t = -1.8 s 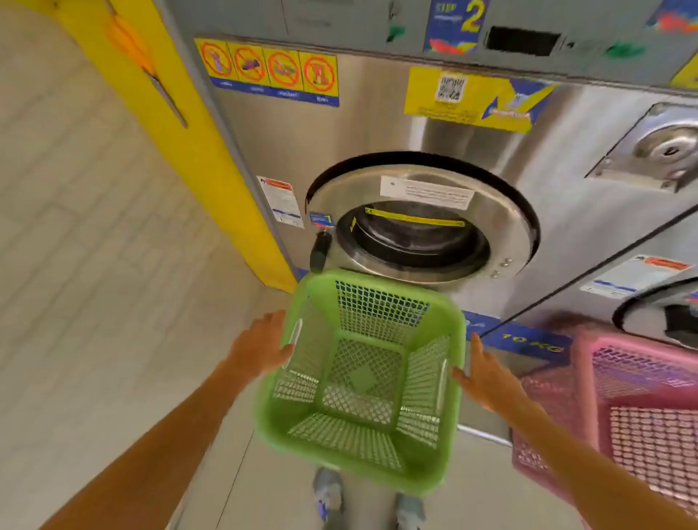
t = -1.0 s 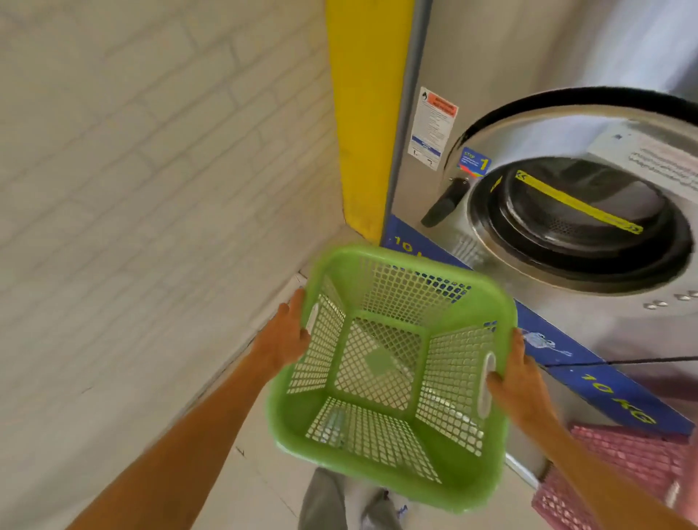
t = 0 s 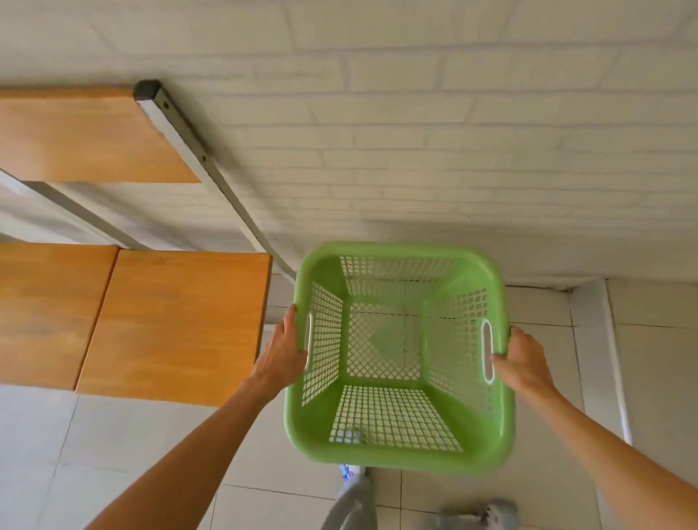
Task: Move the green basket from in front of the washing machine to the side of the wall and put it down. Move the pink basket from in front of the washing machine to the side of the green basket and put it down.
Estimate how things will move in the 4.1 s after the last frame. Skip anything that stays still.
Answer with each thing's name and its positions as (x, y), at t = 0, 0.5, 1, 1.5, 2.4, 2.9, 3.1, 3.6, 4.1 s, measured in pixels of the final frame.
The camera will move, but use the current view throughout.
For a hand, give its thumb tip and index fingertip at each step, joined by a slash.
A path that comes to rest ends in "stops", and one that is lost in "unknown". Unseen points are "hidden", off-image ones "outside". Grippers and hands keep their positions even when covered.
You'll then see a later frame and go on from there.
green plastic laundry basket: (395, 352) (382, 347) (346, 332) stops
left hand: (304, 354)/(295, 305) (287, 343)/(284, 304) (301, 346)/(290, 302) (478, 471)/(470, 395) outside outside outside outside outside
right hand: (496, 361)/(501, 346) (458, 350)/(464, 330) (463, 346)/(493, 321) outside/(679, 529) outside outside outside outside outside

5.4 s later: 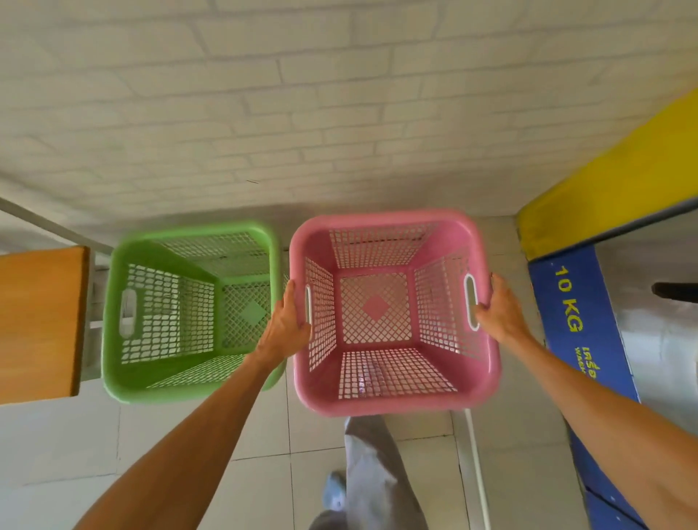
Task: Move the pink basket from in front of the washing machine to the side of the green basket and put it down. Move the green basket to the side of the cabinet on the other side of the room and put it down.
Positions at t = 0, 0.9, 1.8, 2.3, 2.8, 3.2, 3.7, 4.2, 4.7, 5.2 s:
green plastic laundry basket: (199, 311) (199, 311) (217, 311) (174, 335) outside outside outside outside outside outside
pink plastic laundry basket: (390, 313) (390, 291) (298, 316) stops
left hand: (308, 328)/(292, 280) (310, 301)/(288, 264) (119, 324)/(101, 298) (22, 364)/(2, 322) outside unknown
right hand: (481, 310)/(481, 286) (428, 278)/(443, 253) (269, 306)/(288, 278) (243, 320)/(258, 274) outside unknown

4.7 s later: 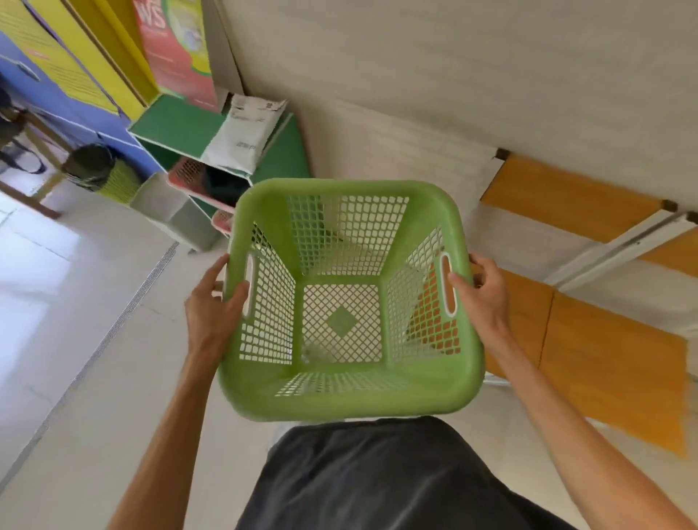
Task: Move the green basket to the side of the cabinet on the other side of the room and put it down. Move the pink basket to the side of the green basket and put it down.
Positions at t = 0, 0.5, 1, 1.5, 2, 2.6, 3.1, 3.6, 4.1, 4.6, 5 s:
green plastic laundry basket: (349, 303) (332, 245) (347, 252) (352, 255) (351, 252) (362, 260) stops
left hand: (244, 279)/(224, 251) (260, 222)/(267, 192) (291, 239)/(301, 219) (303, 242)/(309, 226) (312, 241)/(312, 224) (331, 202)/(336, 180) (488, 311)/(504, 274) outside outside outside outside
right hand: (451, 273)/(463, 256) (410, 270)/(417, 266) (402, 278)/(400, 276) (402, 282)/(402, 281) (393, 275)/(397, 271) (387, 253)/(404, 262) (543, 423)/(563, 440) outside outside outside outside

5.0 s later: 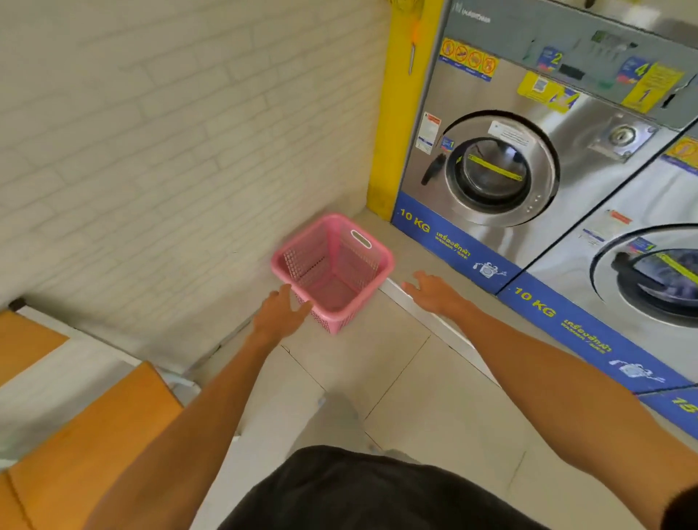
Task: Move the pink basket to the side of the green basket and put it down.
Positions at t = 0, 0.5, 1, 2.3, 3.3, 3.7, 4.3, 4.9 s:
pink plastic laundry basket: (332, 271) (332, 271) (332, 271) (326, 266) outside outside outside outside
left hand: (312, 302)/(290, 285) (307, 244)/(283, 238) (313, 248)/(289, 249) (285, 276)/(264, 279) outside unknown
right hand: (403, 283)/(416, 276) (375, 209)/(384, 210) (367, 208)/(371, 203) (343, 205)/(338, 194) outside outside unknown

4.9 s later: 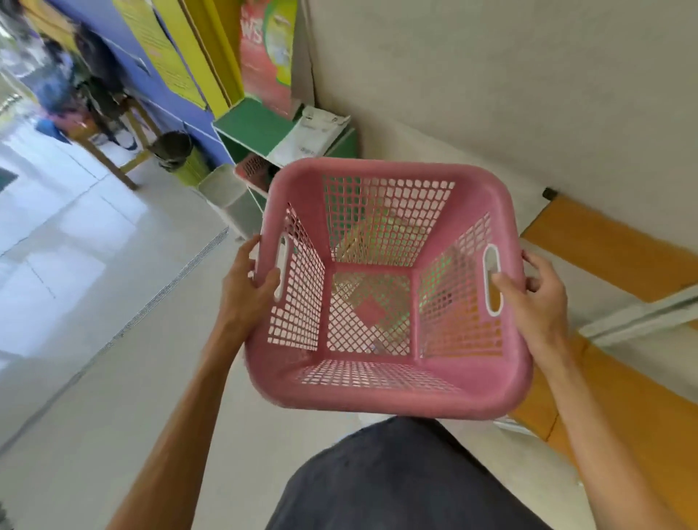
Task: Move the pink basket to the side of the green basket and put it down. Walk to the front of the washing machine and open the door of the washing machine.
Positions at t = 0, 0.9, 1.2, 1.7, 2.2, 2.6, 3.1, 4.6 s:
pink plastic laundry basket: (384, 293) (391, 249) (385, 270) (384, 283) (387, 284) (387, 284) (387, 284) hidden
left hand: (275, 270)/(262, 235) (343, 193)/(343, 182) (340, 221)/(342, 210) (343, 243)/(345, 231) (370, 211)/(372, 196) (419, 234)/(428, 222) (587, 392)/(603, 371) outside
right hand: (497, 274)/(517, 248) (451, 259)/(458, 265) (435, 276)/(445, 282) (425, 293)/(435, 298) (434, 242)/(450, 263) (465, 314)/(474, 333) outside outside

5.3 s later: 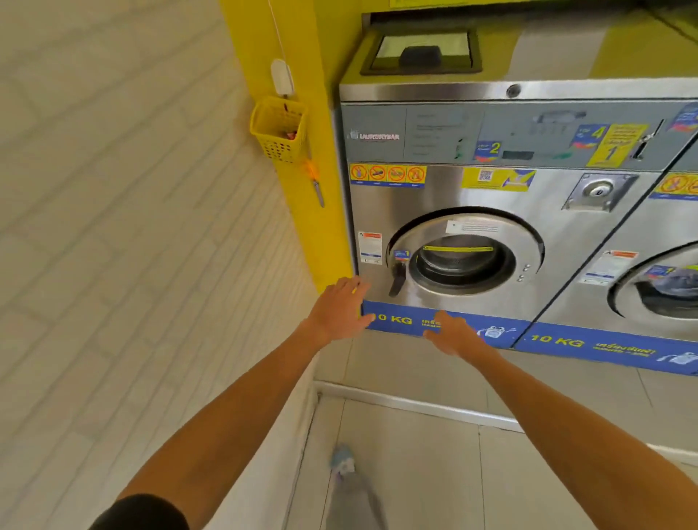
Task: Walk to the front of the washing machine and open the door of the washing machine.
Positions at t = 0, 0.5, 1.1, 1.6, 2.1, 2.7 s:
round steel washing machine door: (462, 256) (462, 256) (470, 256) (467, 263) (471, 279) (517, 320)
left hand: (373, 317)/(365, 287) (364, 244)/(381, 224) (361, 239)/(383, 212) (370, 250)/(387, 215) (372, 254)/(387, 215) (382, 257)/(391, 217)
right hand: (426, 331)/(438, 316) (395, 276)/(414, 272) (396, 278)/(405, 278) (397, 290)/(410, 284) (413, 330)/(421, 317) (488, 392)/(495, 381)

